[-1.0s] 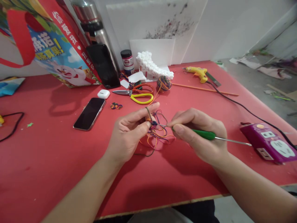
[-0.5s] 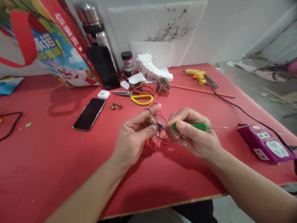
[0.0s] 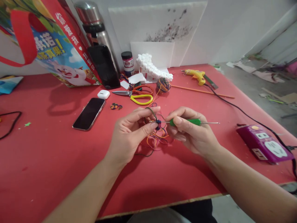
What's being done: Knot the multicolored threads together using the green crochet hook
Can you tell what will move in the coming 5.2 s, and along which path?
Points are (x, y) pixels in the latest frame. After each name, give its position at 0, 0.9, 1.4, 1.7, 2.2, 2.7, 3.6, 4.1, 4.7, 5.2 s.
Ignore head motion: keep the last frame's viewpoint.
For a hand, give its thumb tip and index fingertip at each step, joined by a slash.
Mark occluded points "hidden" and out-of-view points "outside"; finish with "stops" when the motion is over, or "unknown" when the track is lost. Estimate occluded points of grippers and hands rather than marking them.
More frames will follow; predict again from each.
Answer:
green crochet hook: (187, 122) (185, 127) (186, 122) (186, 123) (187, 122) (185, 123) (187, 126) (186, 125) (181, 136) (183, 138)
left hand: (162, 125)/(159, 109) (163, 124)/(155, 105) (162, 124)/(157, 107) (159, 123)/(157, 109) (160, 123)/(154, 104) (160, 121)/(157, 106) (162, 123)/(155, 103) (161, 120)/(157, 106) (163, 119)/(150, 100) (163, 121)/(157, 105)
right hand: (174, 119)/(171, 121) (170, 124)/(165, 125) (174, 117)/(169, 121) (173, 119)/(169, 123) (176, 114)/(170, 118) (172, 117)/(168, 119) (175, 120)/(168, 120) (173, 119)/(168, 119) (165, 127)/(159, 123) (165, 130)/(158, 126)

